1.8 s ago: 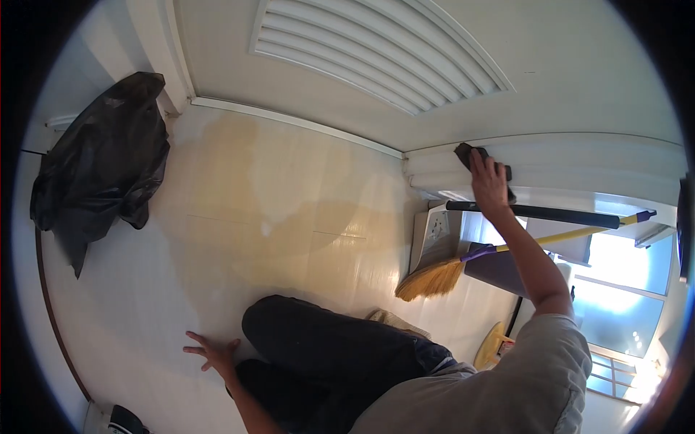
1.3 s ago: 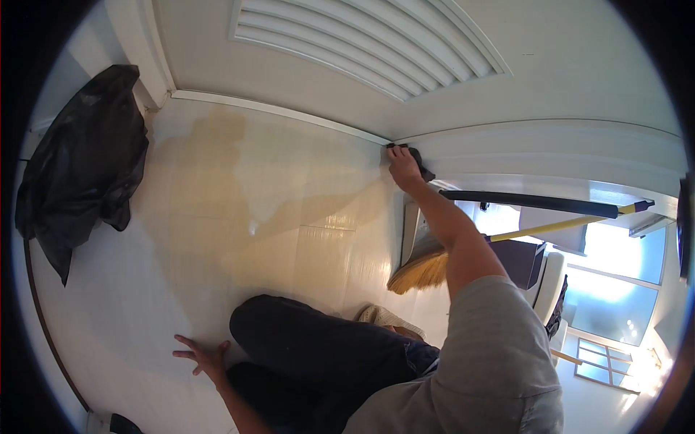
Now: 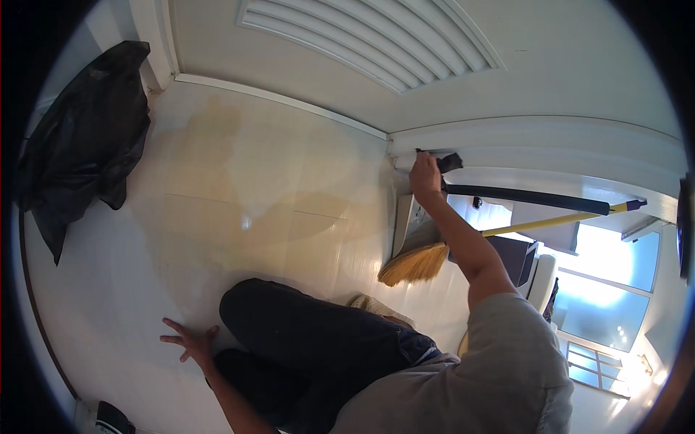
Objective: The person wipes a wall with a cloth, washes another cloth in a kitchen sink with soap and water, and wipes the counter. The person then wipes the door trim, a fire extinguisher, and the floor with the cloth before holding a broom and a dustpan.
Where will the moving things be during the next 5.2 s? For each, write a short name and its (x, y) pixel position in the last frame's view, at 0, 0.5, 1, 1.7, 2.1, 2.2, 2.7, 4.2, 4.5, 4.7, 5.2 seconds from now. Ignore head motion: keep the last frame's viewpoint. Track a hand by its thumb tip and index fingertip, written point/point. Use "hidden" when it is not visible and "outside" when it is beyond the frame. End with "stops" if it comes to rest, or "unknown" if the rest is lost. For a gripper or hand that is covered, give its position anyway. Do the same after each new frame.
dark cleaning cloth: (445, 163) (415, 162) (298, 113) (340, 157) (149, 250) (165, 290) (368, 164) (253, 189) (160, 350) (220, 419) (231, 236)
left hand: (212, 332)/(163, 321) (214, 331)/(162, 321) (217, 332)/(160, 323) (213, 333)/(159, 320) (208, 330)/(157, 319) (207, 332)/(157, 319) (203, 330)/(164, 325) (281, 365)/(248, 381) (280, 368)/(246, 380) (274, 368)/(253, 375) (285, 406)/(272, 415)
right hand: (420, 173)/(423, 164) (389, 167)/(392, 163) (275, 128)/(297, 109) (319, 171)/(324, 148) (165, 288)/(158, 264) (185, 317)/(179, 301) (358, 182)/(359, 165) (251, 206)/(250, 188) (175, 352)/(158, 350) (233, 416)/(223, 420) (212, 246)/(215, 224)

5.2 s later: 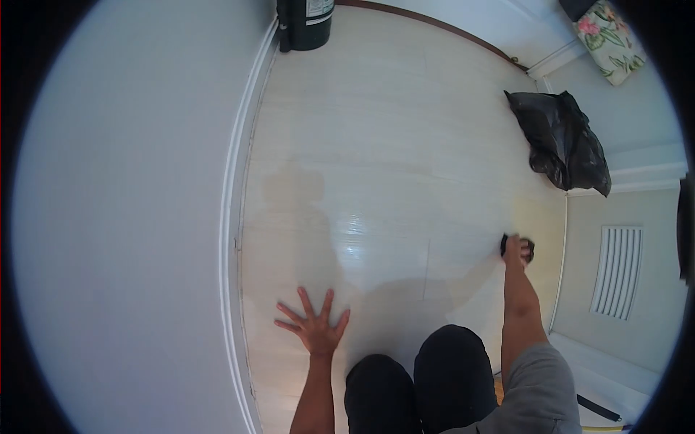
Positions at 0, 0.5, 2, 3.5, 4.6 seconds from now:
dark cleaning cloth: (518, 247) (291, 91) (511, 284) (267, 334) (483, 361)
left hand: (346, 311)/(330, 290) (344, 312)/(328, 289) (343, 309)/(329, 290) (330, 393)/(320, 382) (409, 387)/(400, 367)
right hand: (512, 233)/(522, 235) (283, 101)/(286, 91) (506, 280)/(517, 268) (267, 364)/(267, 355) (468, 378)/(469, 366)

